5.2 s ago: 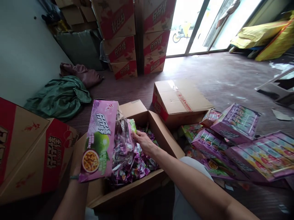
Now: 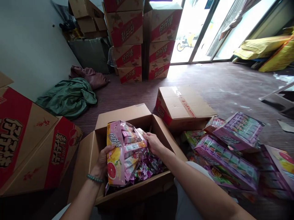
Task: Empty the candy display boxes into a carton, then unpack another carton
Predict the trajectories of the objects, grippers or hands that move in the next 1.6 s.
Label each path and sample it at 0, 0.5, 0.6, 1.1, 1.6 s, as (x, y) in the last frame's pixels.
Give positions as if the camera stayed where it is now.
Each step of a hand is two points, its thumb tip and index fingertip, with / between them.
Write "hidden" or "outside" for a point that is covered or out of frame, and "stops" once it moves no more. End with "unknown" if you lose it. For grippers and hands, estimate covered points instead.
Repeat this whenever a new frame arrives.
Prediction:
pink grapefruit candy display box: (125, 152) (128, 149) (135, 149) (129, 154) (129, 144)
left hand: (116, 147)/(120, 141) (114, 138)/(124, 137) (124, 141)/(132, 139) (114, 136)/(123, 137) (106, 139)/(109, 137)

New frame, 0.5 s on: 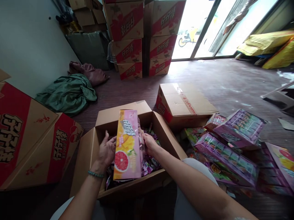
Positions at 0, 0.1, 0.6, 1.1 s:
pink grapefruit candy display box: (129, 145) (136, 145) (129, 150) (129, 141)
left hand: (115, 135)/(124, 133) (124, 138)/(132, 136) (114, 133)/(123, 134) (107, 136)/(109, 134)

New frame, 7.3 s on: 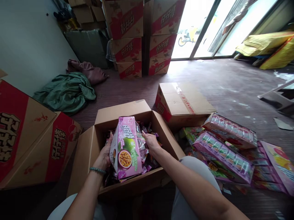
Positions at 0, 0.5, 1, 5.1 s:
purple passion fruit candy display box: (129, 147) (125, 144) (125, 142) hidden
purple passion fruit candy display box: (223, 156) (223, 156) (223, 156) (127, 127)
left hand: (116, 134)/(125, 135) (101, 136)/(104, 133) (106, 132)/(113, 131) unknown

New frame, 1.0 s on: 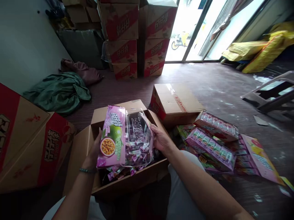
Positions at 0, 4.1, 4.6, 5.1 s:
purple passion fruit candy display box: (211, 149) (124, 125) (124, 150) (122, 145)
right hand: (148, 125)/(148, 124) (135, 131)/(130, 129) (136, 124)/(127, 131) (134, 122)/(129, 126)

